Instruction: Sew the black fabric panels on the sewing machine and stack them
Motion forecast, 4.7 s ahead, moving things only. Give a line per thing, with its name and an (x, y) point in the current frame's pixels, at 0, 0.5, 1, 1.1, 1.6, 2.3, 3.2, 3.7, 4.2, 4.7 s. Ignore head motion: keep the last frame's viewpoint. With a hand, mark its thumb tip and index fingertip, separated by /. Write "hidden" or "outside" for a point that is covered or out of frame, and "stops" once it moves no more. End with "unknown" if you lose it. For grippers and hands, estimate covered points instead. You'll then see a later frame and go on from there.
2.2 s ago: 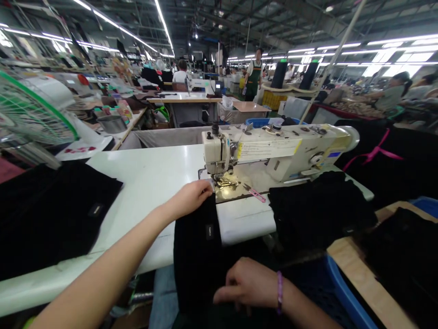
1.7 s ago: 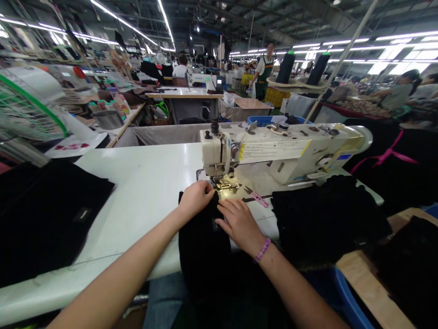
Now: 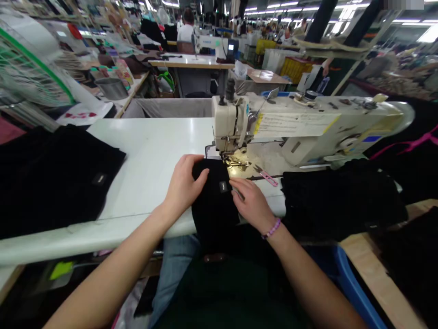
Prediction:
black fabric panel with small label: (214, 201) (208, 202) (204, 202) (204, 202) (204, 201) (212, 205) (213, 199) (208, 189) (205, 175) (205, 160)
left hand: (204, 171)/(203, 162) (199, 243)/(194, 242) (187, 243)/(191, 245) (185, 243)/(191, 246) (186, 240)/(191, 249) (194, 240)/(194, 249) (231, 223)/(232, 223) (226, 201)/(230, 188) (224, 186)/(227, 175) (222, 187)/(226, 184)
right hand: (234, 193)/(225, 184) (208, 236)/(198, 234) (207, 234)/(192, 235) (206, 235)/(191, 236) (204, 237)/(188, 236) (240, 215)/(238, 230) (242, 223)/(237, 217) (237, 224)/(230, 225) (231, 201)/(226, 202) (226, 183)/(222, 182)

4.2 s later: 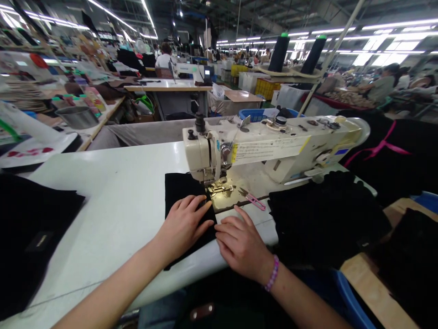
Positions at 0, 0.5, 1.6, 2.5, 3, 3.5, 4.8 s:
black fabric panel with small label: (186, 212) (186, 194) (178, 179) (162, 228) (5, 254) stops
black fabric panel with small label: hidden hidden hidden (297, 222) (333, 219) (337, 236) (236, 306)
left hand: (210, 221)/(212, 206) (207, 224)/(212, 217) (202, 196)/(202, 188) (140, 213)/(137, 212) unknown
right hand: (219, 241)/(214, 243) (212, 217)/(207, 217) (216, 221)/(211, 216) unknown

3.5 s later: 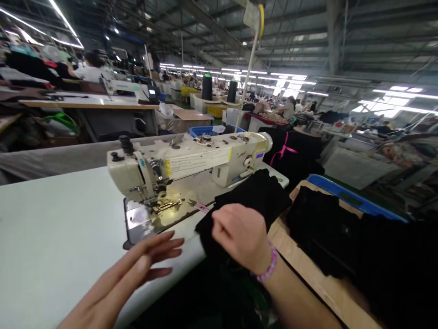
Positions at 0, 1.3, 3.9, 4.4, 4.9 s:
black fabric panel with small label: (236, 215) (169, 307) outside outside (147, 327)
left hand: (146, 230)/(177, 228) (156, 267)/(164, 256) (148, 289)/(153, 288) (147, 289)/(152, 287) (132, 285)/(140, 284)
right hand: (220, 221)/(214, 222) (173, 265)/(180, 261) unknown

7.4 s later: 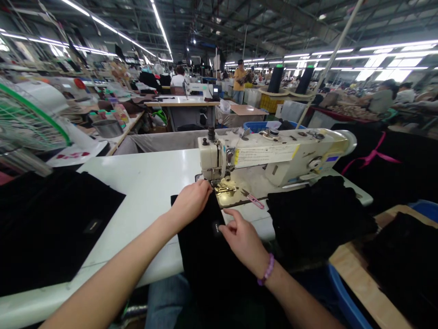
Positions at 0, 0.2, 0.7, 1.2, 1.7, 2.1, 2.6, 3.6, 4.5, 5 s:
black fabric panel with small label: (204, 245) (204, 245) (203, 239) (202, 237) (204, 230) (201, 229) (199, 231) (201, 236) (203, 233) (203, 229)
left hand: (209, 189)/(209, 194) (211, 192)/(210, 198) (208, 188)/(207, 193) (208, 187)/(207, 192) (207, 192)/(207, 188) (182, 279)/(176, 277) (181, 287)/(182, 295) (180, 278)/(186, 292) (174, 278)/(180, 299) (221, 256)/(223, 254)
right hand: (220, 229)/(218, 218) (222, 227)/(217, 224) (218, 220)/(213, 215) (217, 219)/(213, 215) (219, 219)/(214, 214) (213, 273)/(195, 259) (195, 277)/(185, 276) (221, 250)/(211, 237) (229, 245)/(230, 259) (229, 245)/(228, 258)

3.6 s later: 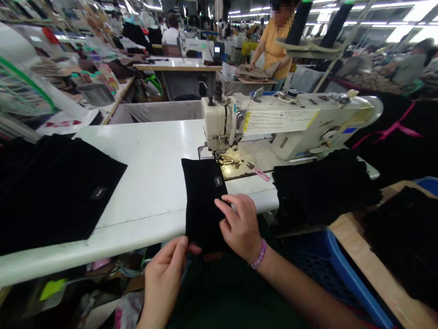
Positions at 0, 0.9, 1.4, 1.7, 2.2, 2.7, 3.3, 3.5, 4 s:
black fabric panel with small label: (205, 203) (207, 201) (207, 197) (207, 195) (203, 189) (200, 177) (197, 160) (197, 154) (192, 148)
left hand: (188, 238)/(194, 249) (182, 238)/(189, 254) (225, 220)/(227, 219) (223, 219)/(225, 223) (222, 199)/(226, 187) (218, 183)/(220, 173) (213, 182)/(218, 179) (213, 176)/(216, 174) (212, 165)/(214, 163)
right hand: (226, 216)/(216, 204) (233, 211)/(233, 223) (234, 212)/(232, 223) (238, 217)/(233, 210) (234, 219)/(227, 221) (230, 201)/(221, 200) (225, 181)/(218, 179) (223, 176)/(216, 173) (222, 179)/(217, 171)

